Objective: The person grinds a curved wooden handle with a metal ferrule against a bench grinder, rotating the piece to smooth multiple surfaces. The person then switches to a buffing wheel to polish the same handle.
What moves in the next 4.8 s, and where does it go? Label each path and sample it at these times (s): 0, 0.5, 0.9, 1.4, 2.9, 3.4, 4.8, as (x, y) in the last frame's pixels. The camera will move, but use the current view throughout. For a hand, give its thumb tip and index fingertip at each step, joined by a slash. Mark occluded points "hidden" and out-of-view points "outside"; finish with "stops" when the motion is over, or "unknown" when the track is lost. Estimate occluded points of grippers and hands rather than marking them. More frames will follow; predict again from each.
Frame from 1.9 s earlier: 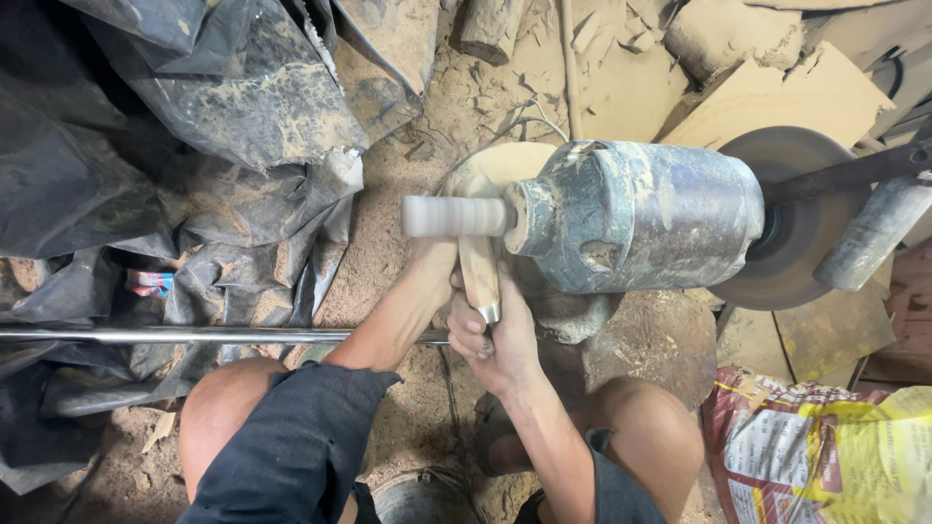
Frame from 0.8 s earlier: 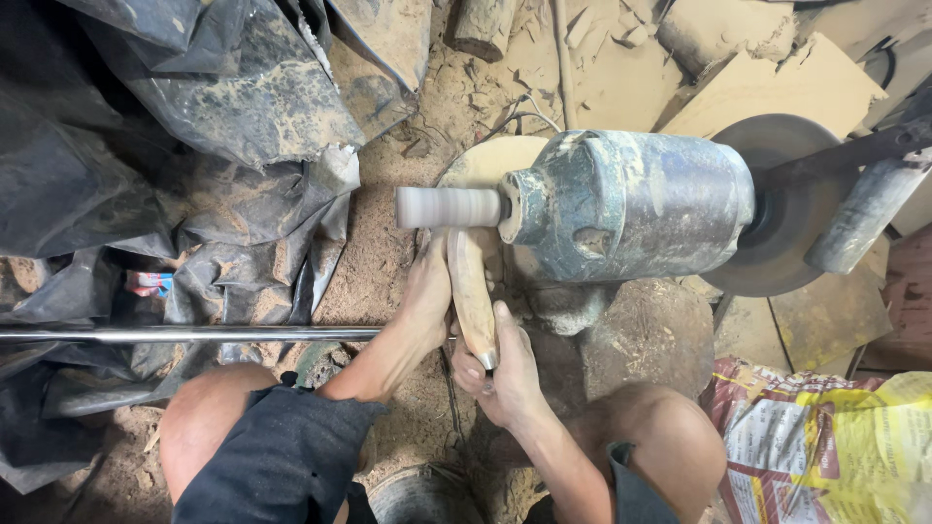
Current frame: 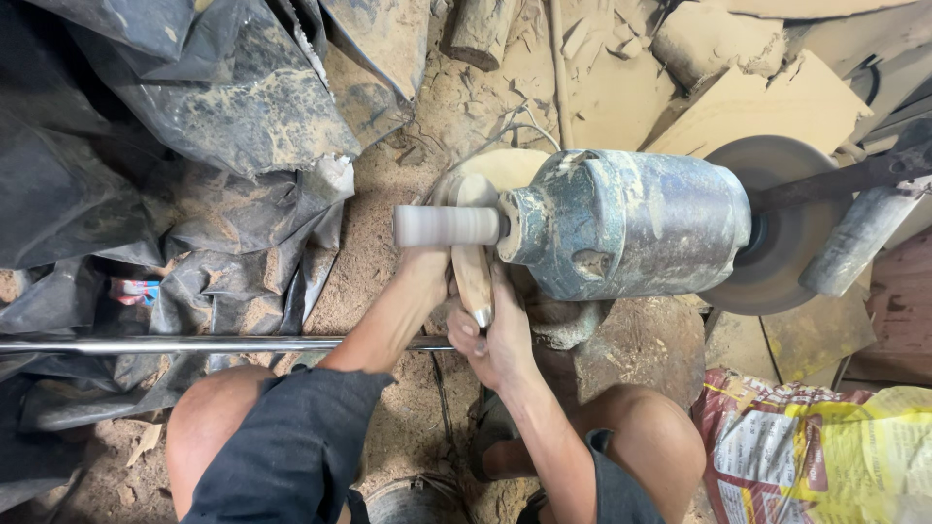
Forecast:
curved wooden handle with metal ferrule: (470, 259) (464, 291) (464, 256) (465, 192) (465, 195) (467, 255) (471, 253)
left hand: (461, 207)/(475, 211) (438, 234)/(468, 240) (444, 176)/(465, 212) (444, 132)/(477, 151) (442, 134)/(472, 159) (441, 161)/(471, 184) (431, 211)/(455, 225)
right hand: (498, 269)/(459, 293) (498, 312)/(455, 336) (491, 285)/(444, 284) (486, 243)/(462, 249) (486, 239)/(466, 245) (488, 273)/(445, 268) (493, 290)/(446, 288)

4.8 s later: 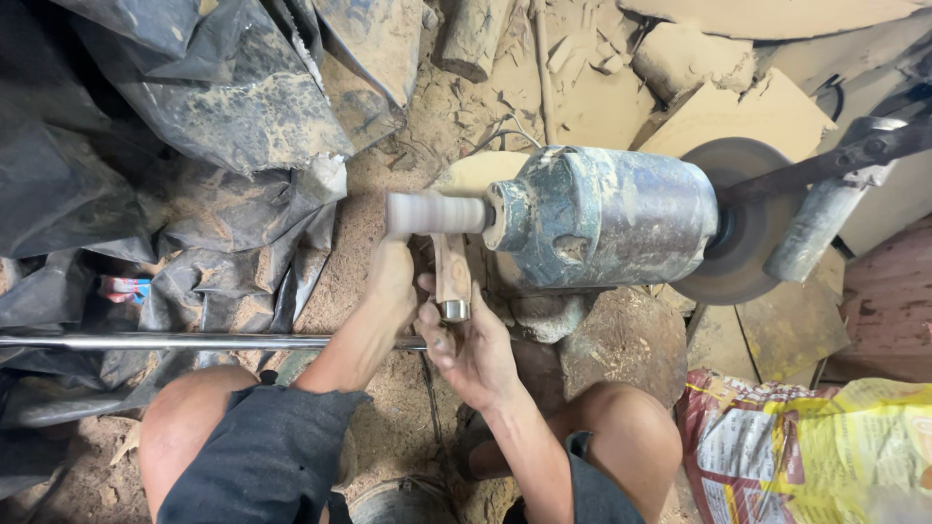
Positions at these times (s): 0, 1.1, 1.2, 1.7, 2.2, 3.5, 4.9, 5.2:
curved wooden handle with metal ferrule: (451, 253) (448, 197) (449, 193) (450, 198) (451, 201) (449, 196) (455, 281) (454, 249)
left hand: (414, 214)/(436, 228) (404, 159)/(436, 169) (403, 160)/(436, 171) (404, 163)/(436, 175) (408, 166)/(440, 174) (400, 161)/(442, 175) (404, 235)/(436, 249) (400, 197)/(432, 204)
right hand: (472, 287)/(427, 285) (469, 249)/(453, 245) (469, 250)/(453, 243) (475, 245)/(458, 252) (474, 251)/(454, 249) (475, 248)/(450, 242) (471, 322)/(427, 315) (474, 277)/(431, 272)

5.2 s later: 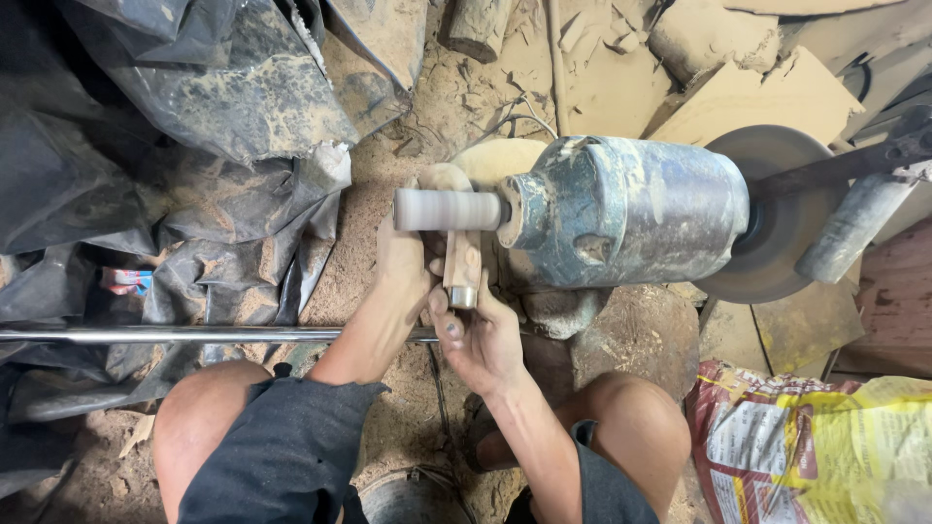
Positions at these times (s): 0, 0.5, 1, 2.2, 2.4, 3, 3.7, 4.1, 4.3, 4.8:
curved wooden handle with metal ferrule: (463, 243) (465, 184) (462, 189) (459, 281) (459, 285) (455, 302) (462, 296) (462, 277) (465, 258) (457, 189)
left hand: (405, 187)/(440, 194) (408, 145)/(457, 145) (404, 156)/(448, 158) (417, 227)/(441, 239) (414, 231)/(437, 229) (416, 247)/(446, 262) (409, 243)/(444, 248) (415, 231)/(439, 239) (414, 215)/(432, 231) (397, 163)/(459, 164)
right hand: (485, 274)/(439, 269) (478, 239)/(466, 249) (474, 258)/(455, 250) (455, 326)/(428, 318) (452, 327)/(424, 321) (446, 355)/(418, 350) (480, 330)/(428, 336) (482, 308)/(438, 321) (489, 291)/(439, 296) (483, 263)/(450, 252)

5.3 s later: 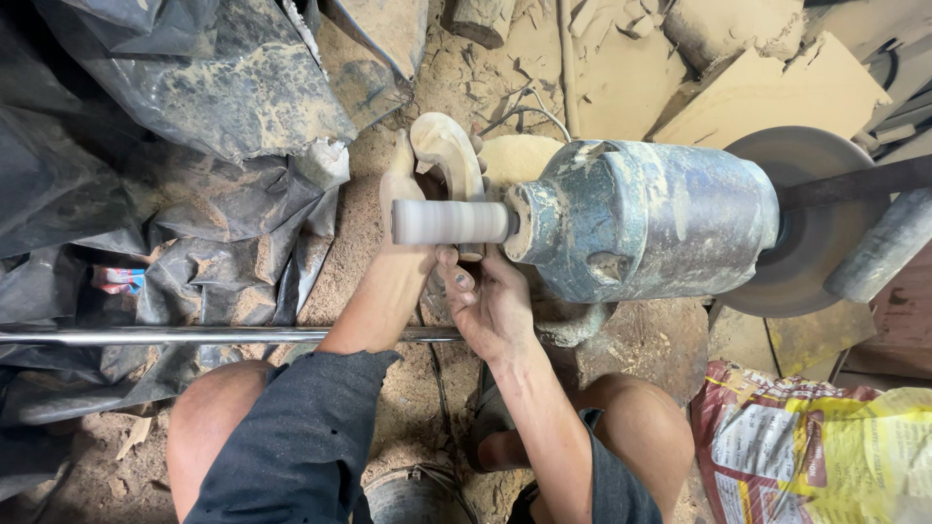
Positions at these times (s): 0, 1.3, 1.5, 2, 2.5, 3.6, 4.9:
curved wooden handle with metal ferrule: (463, 175) (470, 266) (470, 297) (473, 290) (473, 299) (485, 295) (488, 296)
left hand: (394, 131)/(470, 142) (423, 214)/(448, 222) (419, 241)/(461, 253) (422, 234)/(447, 247) (422, 244)/(455, 261) (438, 246)/(476, 245) (432, 251)/(463, 240)
right hand: (487, 240)/(460, 235) (496, 314)/(447, 293) (475, 349)/(436, 327) (490, 334)/(443, 312) (490, 346)/(440, 334) (523, 327)/(467, 325) (529, 327)/(485, 349)

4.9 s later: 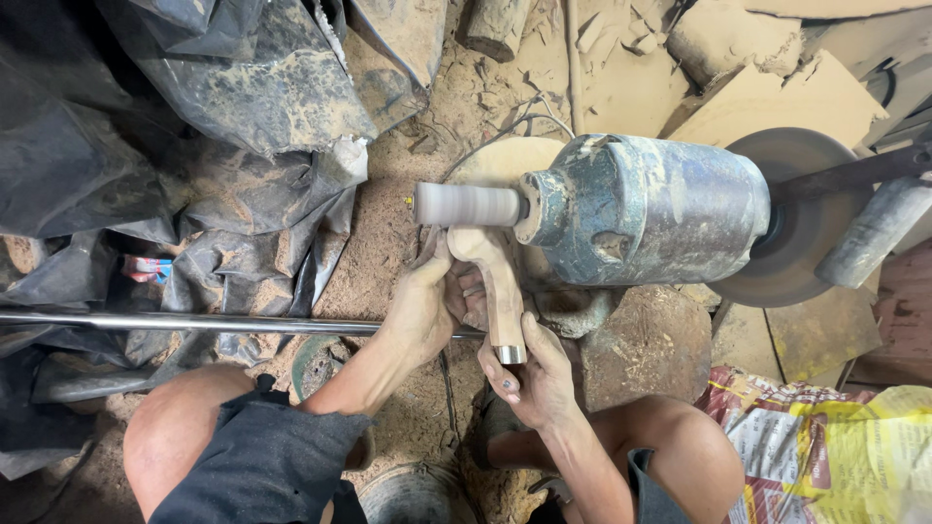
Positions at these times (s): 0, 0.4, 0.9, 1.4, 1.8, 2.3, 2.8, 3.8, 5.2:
curved wooden handle with metal ferrule: (498, 284) (488, 290) (491, 265) (488, 271) (486, 259) (469, 230) (474, 178) (485, 177) (482, 177)
left hand: (447, 242)/(475, 233) (438, 249)/(481, 245) (438, 217)/(466, 216) (453, 218)/(481, 227) (451, 204)/(469, 223) (432, 186)/(464, 197) (442, 162)/(485, 169) (459, 160)/(487, 161) (455, 159)/(495, 168)
right hand: (536, 312)/(495, 332) (527, 323)/(486, 340) (526, 289)/(484, 305) (516, 298)/(470, 304) (516, 283)/(464, 279) (498, 247)/(458, 237) (491, 241)/(479, 237) (510, 232)/(494, 244) (510, 235)/(495, 248)

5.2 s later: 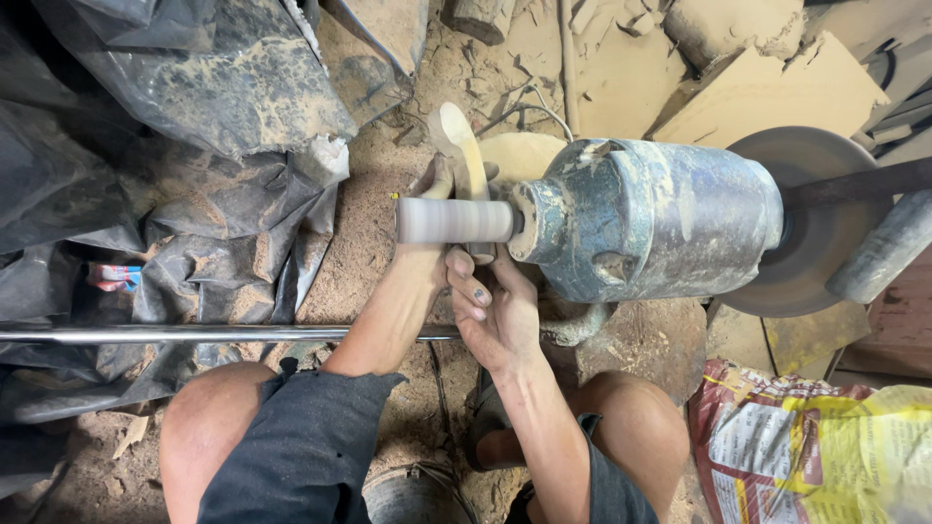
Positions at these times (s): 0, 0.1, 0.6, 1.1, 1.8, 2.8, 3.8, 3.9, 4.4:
curved wooden handle with metal ferrule: (469, 178) (471, 182) (472, 251) (467, 183) (472, 185) (476, 243) (474, 246) (476, 245) (425, 307)
left hand: (439, 158)/(482, 166) (440, 167)/(477, 172) (453, 207)/(478, 215) (436, 172)/(458, 175) (444, 182)/(471, 192) (447, 212)/(468, 201) (454, 210)/(480, 214) (451, 215)/(471, 215) (435, 277)/(451, 273)
right hand: (500, 242)/(484, 258) (500, 249)/(484, 260) (500, 276)/(469, 284) (490, 261)/(472, 264) (502, 261)/(474, 262) (505, 282)/(476, 291) (503, 280)/(473, 290) (503, 285)/(464, 291) (489, 300)/(470, 288)

